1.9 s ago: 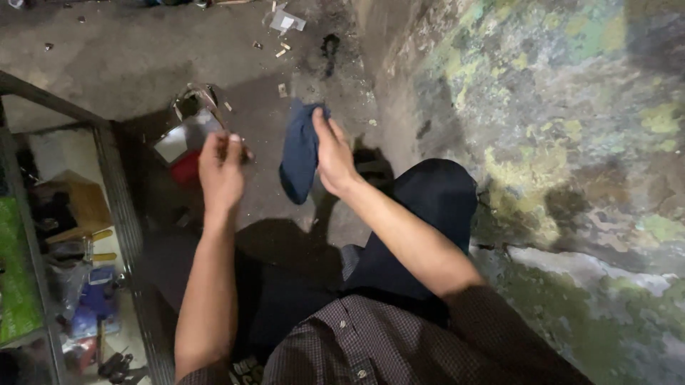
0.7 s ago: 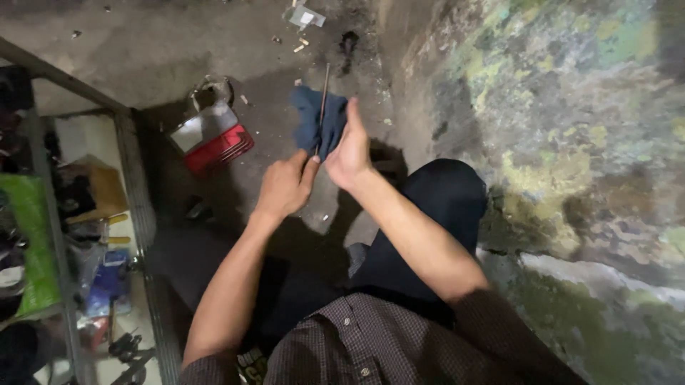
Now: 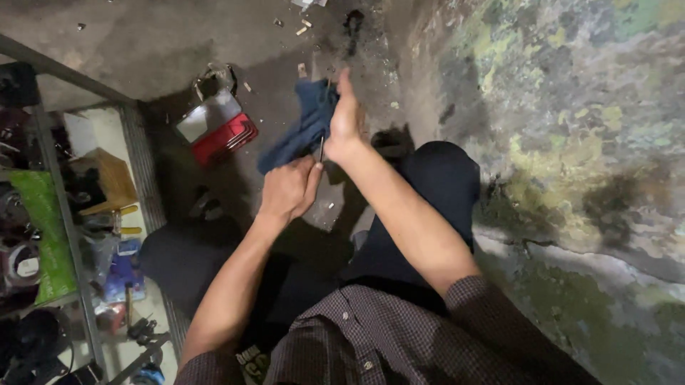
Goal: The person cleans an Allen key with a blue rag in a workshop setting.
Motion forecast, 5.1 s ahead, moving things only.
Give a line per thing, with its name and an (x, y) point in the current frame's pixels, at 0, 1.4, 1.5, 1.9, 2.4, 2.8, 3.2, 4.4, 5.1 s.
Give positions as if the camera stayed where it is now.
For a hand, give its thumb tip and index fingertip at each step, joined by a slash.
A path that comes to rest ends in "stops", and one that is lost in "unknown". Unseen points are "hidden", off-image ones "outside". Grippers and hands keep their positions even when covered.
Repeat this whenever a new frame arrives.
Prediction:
blue rag: (305, 126) (285, 142) (287, 136) (316, 107) (329, 80) (277, 169) (279, 192) (278, 195) (305, 157)
long Allen key: (324, 128) (304, 113) (308, 117) (281, 137) (271, 162) (257, 159) (244, 157) (243, 160) (277, 150)
left hand: (319, 167)/(310, 172) (278, 163)/(288, 177) (277, 161)/(285, 177) (256, 151)/(270, 165) (245, 166)/(245, 180) (253, 160)/(243, 169) (236, 153)/(238, 161) (219, 139)/(229, 136) (264, 163)/(264, 155)
right hand: (346, 72)/(315, 78) (329, 93)/(293, 107) (343, 77)/(298, 105) (363, 45)/(347, 98) (367, 38)/(336, 60) (276, 146)/(262, 141) (267, 160)/(270, 166) (274, 184)/(271, 179) (296, 124)/(290, 132)

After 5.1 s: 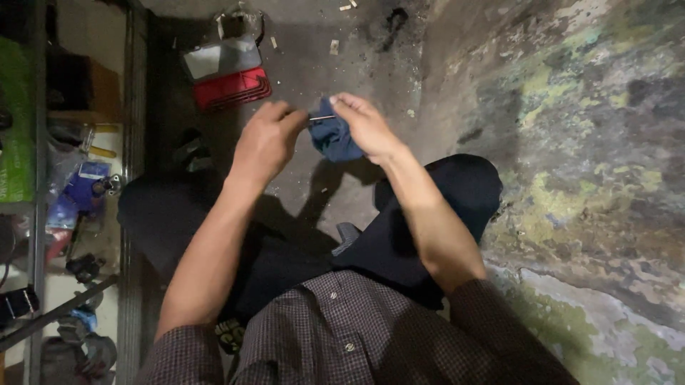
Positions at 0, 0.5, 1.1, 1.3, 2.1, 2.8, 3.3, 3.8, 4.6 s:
blue rag: (334, 135) (333, 106) (333, 152) (343, 139) (305, 178) (324, 143) (332, 132) (350, 122) (340, 119)
long Allen key: (318, 118) (332, 124) (331, 110) (325, 118) (283, 132) (315, 124) (317, 109) (283, 84) (313, 104)
left hand: (300, 127)/(303, 118) (332, 135)/(322, 152) (316, 116)/(303, 126) (312, 124)/(305, 121) (275, 87)/(249, 64) (307, 146)/(314, 134) (308, 126)/(306, 119) (285, 105)/(282, 122) (309, 120)/(307, 126)
right hand: (337, 100)/(328, 105) (342, 91)/(345, 86) (360, 97)/(345, 94) (344, 111)/(339, 98) (300, 162)/(302, 152) (325, 127)/(330, 128) (340, 107)/(340, 96) (376, 84)/(369, 85) (345, 92)/(342, 94)

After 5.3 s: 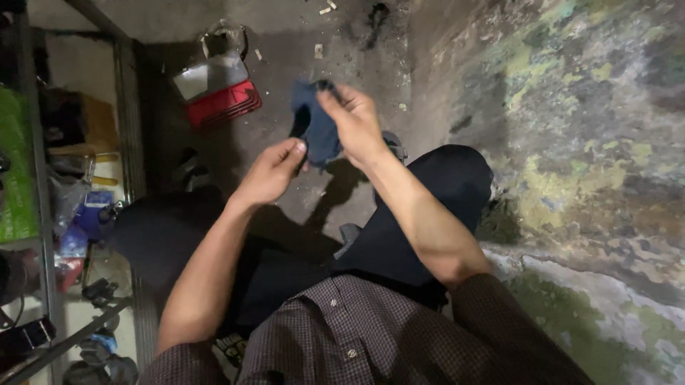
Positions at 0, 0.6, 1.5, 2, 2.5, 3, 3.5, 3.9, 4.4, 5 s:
blue rag: (316, 123) (306, 138) (296, 157) (294, 168) (303, 159) (315, 139) (313, 149) (319, 129) (314, 127) (327, 139)
long Allen key: (303, 133) (270, 126) (249, 119) (233, 117) (253, 121) (279, 119) (286, 125) (256, 100) (300, 129) (311, 148)
left hand: (304, 149)/(306, 170) (276, 132)/(272, 121) (215, 103)/(215, 99) (191, 98)/(194, 91) (261, 118)/(262, 105) (275, 128)/(272, 112) (286, 133)/(282, 120) (260, 117)/(267, 124) (289, 134)/(289, 166) (301, 153)/(289, 175)
right hand: (319, 100)/(310, 99) (310, 107)/(301, 104) (290, 144)/(289, 140) (287, 161)/(283, 153) (290, 139)/(289, 137) (320, 106)/(310, 110) (318, 111)/(309, 107) (331, 95)/(317, 95) (327, 97)/(318, 89) (327, 111)/(320, 102)

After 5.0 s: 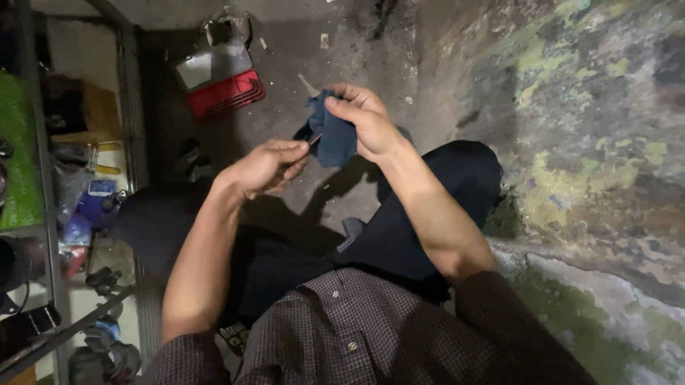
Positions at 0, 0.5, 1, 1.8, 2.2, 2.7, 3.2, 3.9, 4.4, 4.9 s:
blue rag: (331, 132) (338, 109) (330, 125) (314, 147) (322, 142) (328, 142) (329, 151) (315, 172) (322, 142) (320, 160)
long Allen key: (314, 140) (311, 130) (316, 122) (301, 113) (332, 136) (339, 139) (338, 159) (307, 138) (284, 123) (281, 110)
left hand: (303, 145)/(291, 167) (298, 142)/(284, 166) (313, 139)/(311, 153) (291, 114)/(293, 124) (285, 101)/(291, 107) (296, 108)/(295, 113) (306, 112)/(302, 118) (308, 118)/(301, 117) (250, 86)/(259, 100) (271, 93)/(287, 97)
right hand: (331, 102)/(324, 93) (359, 70)/(345, 68) (339, 95)/(332, 87) (315, 111)/(308, 106) (337, 104)/(320, 106) (333, 109)/(327, 99) (331, 112)/(323, 114) (305, 147)/(305, 144) (319, 139)/(317, 128) (315, 136)/(315, 128)

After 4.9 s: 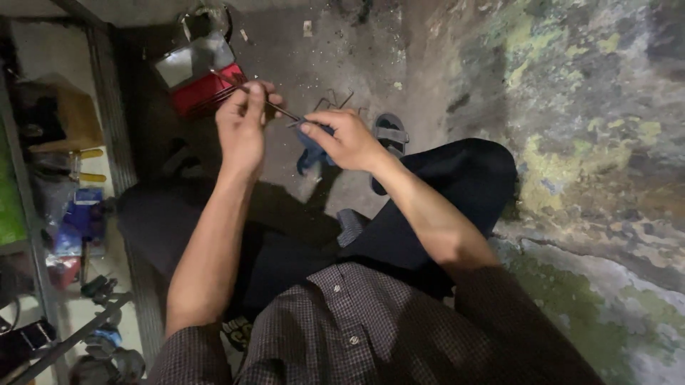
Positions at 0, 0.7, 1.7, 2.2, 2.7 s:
blue rag: (311, 152) (330, 131) (322, 138) (315, 110) (316, 65)
long Allen key: (268, 103) (271, 136) (299, 108) (303, 78) (290, 72)
left hand: (256, 85)/(274, 88) (263, 91)/(284, 108) (206, 342)/(201, 337) unknown
right hand: (305, 128)/(304, 119) (341, 86)/(336, 85) (336, 89)/(323, 93) (327, 66)/(320, 73) (305, 68)/(300, 73)

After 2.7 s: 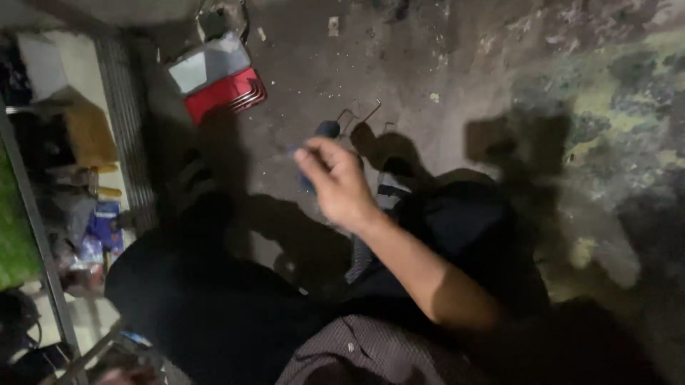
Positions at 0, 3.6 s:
long Allen key: (287, 153) (246, 102)
left hand: (141, 352)/(136, 350) (236, 105)/(243, 93)

